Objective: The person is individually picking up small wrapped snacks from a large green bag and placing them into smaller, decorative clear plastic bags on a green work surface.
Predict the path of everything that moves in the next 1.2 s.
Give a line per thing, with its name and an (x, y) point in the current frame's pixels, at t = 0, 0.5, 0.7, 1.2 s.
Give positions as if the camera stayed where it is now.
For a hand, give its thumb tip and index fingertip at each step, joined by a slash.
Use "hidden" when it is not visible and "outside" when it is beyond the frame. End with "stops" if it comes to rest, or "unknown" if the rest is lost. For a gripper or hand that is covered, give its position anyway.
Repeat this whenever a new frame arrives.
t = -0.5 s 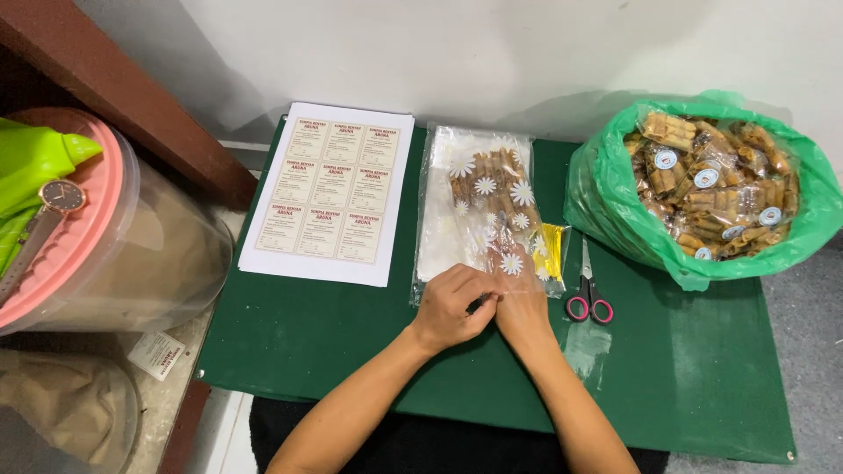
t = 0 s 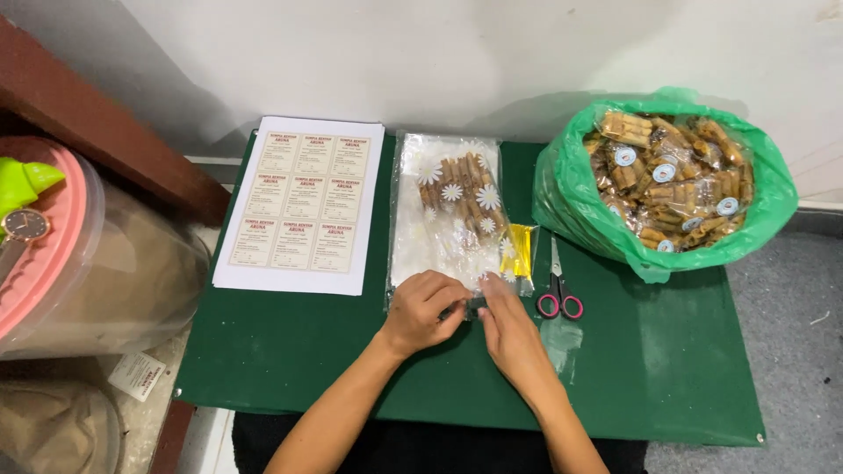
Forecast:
left hand: (465, 297)/(467, 299) (609, 266)/(617, 252) (659, 223)/(673, 214) (663, 202)/(664, 201)
right hand: (479, 312)/(476, 283) (658, 260)/(651, 248) (707, 232)/(706, 213) (698, 233)/(711, 210)

